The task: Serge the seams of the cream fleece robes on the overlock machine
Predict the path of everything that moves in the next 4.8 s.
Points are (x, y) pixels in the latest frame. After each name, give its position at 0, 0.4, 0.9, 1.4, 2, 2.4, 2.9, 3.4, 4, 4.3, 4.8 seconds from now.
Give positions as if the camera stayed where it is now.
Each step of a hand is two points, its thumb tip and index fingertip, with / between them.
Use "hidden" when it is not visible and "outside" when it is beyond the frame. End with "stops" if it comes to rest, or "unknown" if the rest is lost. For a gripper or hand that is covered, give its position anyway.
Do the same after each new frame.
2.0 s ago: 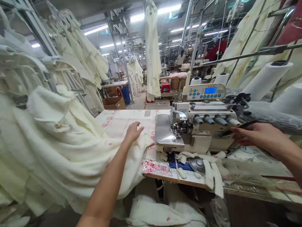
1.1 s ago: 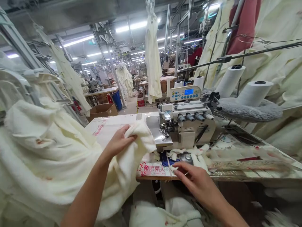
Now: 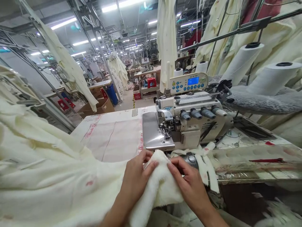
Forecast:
cream fleece robe: (80, 186) (95, 167) (104, 160) (102, 161) (109, 158) (106, 158) (112, 154) (117, 147) (114, 151) (113, 151) (110, 155)
left hand: (158, 161)/(156, 156) (164, 140)/(164, 143) (160, 137)/(163, 140) (160, 138)/(163, 141) (161, 137)/(163, 140) (160, 134)/(161, 136) (161, 133)/(161, 136) (160, 131)/(161, 134) (157, 127)/(157, 130) (157, 124)/(156, 124) (153, 115)/(153, 116)
right hand: (167, 164)/(167, 169) (173, 152)/(167, 141) (173, 148)/(170, 139) (175, 149)/(170, 139) (175, 147)/(171, 140) (173, 144)/(172, 145) (184, 149)/(177, 150) (182, 149)/(175, 148) (181, 149)/(173, 147) (177, 146)/(173, 145) (177, 141)/(175, 140)

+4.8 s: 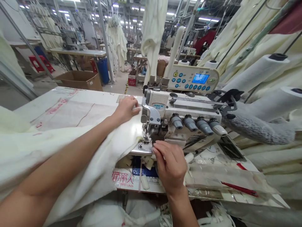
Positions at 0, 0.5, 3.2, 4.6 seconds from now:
cream fleece robe: (61, 148) (13, 161) hidden hidden
left hand: (138, 108)/(137, 109) (133, 99)/(130, 97) unknown
right hand: (156, 149)/(153, 147) (147, 179)/(142, 177) unknown

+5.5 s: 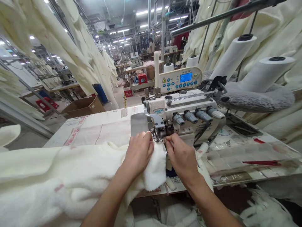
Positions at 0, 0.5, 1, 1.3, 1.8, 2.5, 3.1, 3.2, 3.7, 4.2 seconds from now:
cream fleece robe: (73, 183) (71, 182) (77, 183) (76, 182) (75, 183) (74, 182) (69, 184) (70, 185) (65, 186) (71, 186)
left hand: (150, 141)/(151, 145) (152, 139)/(151, 142) (152, 144)/(154, 144) (150, 143)/(152, 143) (151, 143)/(151, 144) (151, 140)/(151, 141) (152, 145)/(154, 141) (161, 164)/(166, 153) (166, 174)/(172, 172) (143, 166)/(155, 146)
right hand: (167, 140)/(165, 142) (164, 159)/(161, 171) (166, 156)/(169, 166) (167, 156)/(172, 163) (169, 159)/(171, 165) (171, 159)/(161, 145) (167, 158)/(164, 148) (167, 166)/(167, 151) (176, 169)/(169, 163) (173, 159)/(169, 157)

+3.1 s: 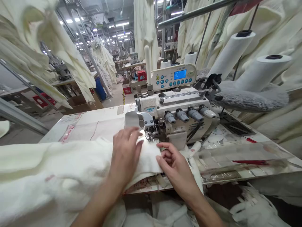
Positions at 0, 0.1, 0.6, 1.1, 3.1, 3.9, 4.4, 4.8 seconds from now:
cream fleece robe: (64, 180) (65, 181) (60, 182) (66, 182) (72, 171) (72, 171) (72, 171) hidden
left hand: (143, 142)/(146, 139) (151, 162)/(156, 151) (155, 172)/(161, 170) (134, 163)/(147, 144) unknown
right hand: (158, 156)/(156, 146) (157, 163)/(159, 149) (166, 167)/(158, 161) (164, 157)/(159, 155) unknown

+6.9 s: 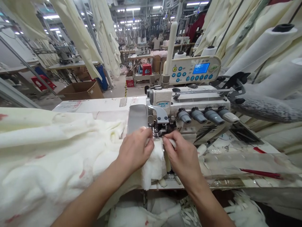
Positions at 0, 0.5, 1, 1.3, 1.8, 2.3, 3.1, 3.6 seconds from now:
cream fleece robe: (68, 158) (65, 163) (63, 157) (72, 156) (70, 156) (68, 158) (55, 164) (71, 149)
left hand: (149, 138)/(151, 142) (149, 136)/(149, 138) (149, 136)/(147, 138) (149, 134)/(148, 136) (150, 133)/(149, 137) (150, 143)/(153, 136) (142, 170)/(158, 153) (139, 146)/(149, 132)
right hand: (165, 138)/(165, 140) (166, 137)/(165, 139) (160, 154)/(164, 166) (164, 156)/(164, 157) (171, 158)/(157, 141) (168, 157)/(166, 145) (175, 170)/(169, 169) (166, 144)/(163, 145)

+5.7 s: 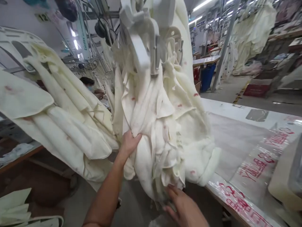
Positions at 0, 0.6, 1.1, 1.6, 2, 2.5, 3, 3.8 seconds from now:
cream fleece robe: (151, 132) (151, 134) (237, 192) (215, 156) (193, 139) (206, 142) (219, 149) (227, 153)
left hand: (141, 133)/(139, 132) (163, 190)/(158, 204) unknown
right hand: (164, 206)/(163, 188) (159, 226)/(167, 197) unknown

